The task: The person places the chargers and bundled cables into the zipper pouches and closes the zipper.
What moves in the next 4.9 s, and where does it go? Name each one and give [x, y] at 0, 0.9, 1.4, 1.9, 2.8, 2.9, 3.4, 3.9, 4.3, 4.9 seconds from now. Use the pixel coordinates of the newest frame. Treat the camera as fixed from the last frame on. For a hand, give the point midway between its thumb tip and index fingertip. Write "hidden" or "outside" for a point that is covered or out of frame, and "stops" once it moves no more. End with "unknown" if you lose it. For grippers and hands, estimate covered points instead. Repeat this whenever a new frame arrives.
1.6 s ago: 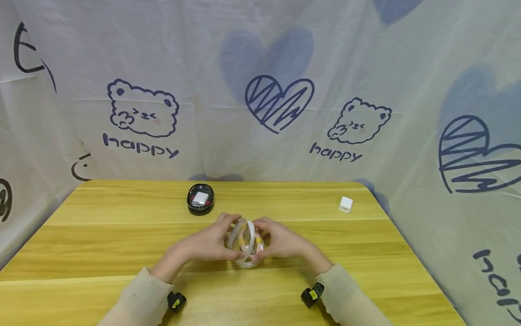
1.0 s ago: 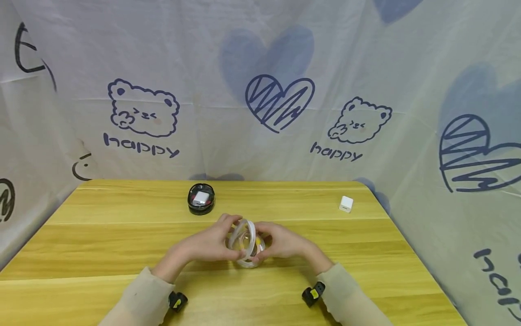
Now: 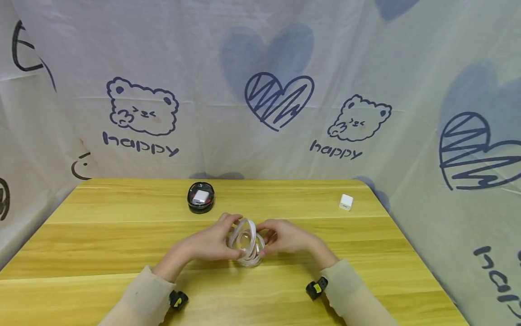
white charger block: [346, 202] [346, 202] [346, 202] [344, 203] [342, 205] [340, 206] [331, 208] [318, 203] [301, 203] [273, 221]
right hand: [254, 238] [261, 223] [300, 194] [334, 187] [331, 202] [330, 203] [322, 204] [311, 199] [295, 200] [267, 218]

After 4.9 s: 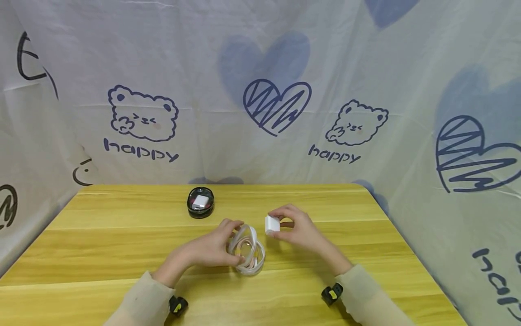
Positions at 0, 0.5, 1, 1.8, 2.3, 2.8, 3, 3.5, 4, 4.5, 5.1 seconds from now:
white charger block: [272, 225] [257, 241] [248, 248] [248, 249] [248, 249] [247, 249] [247, 249] [251, 244] [251, 241] [250, 242] [250, 248]
left hand: [244, 237] [243, 237] [244, 236] [246, 237] [251, 241] [252, 246] [251, 247] [246, 240] [243, 239] [246, 243] [246, 246]
right hand: [267, 222] [251, 237] [247, 242] [261, 226] [256, 234] [254, 237] [253, 236] [257, 235] stops

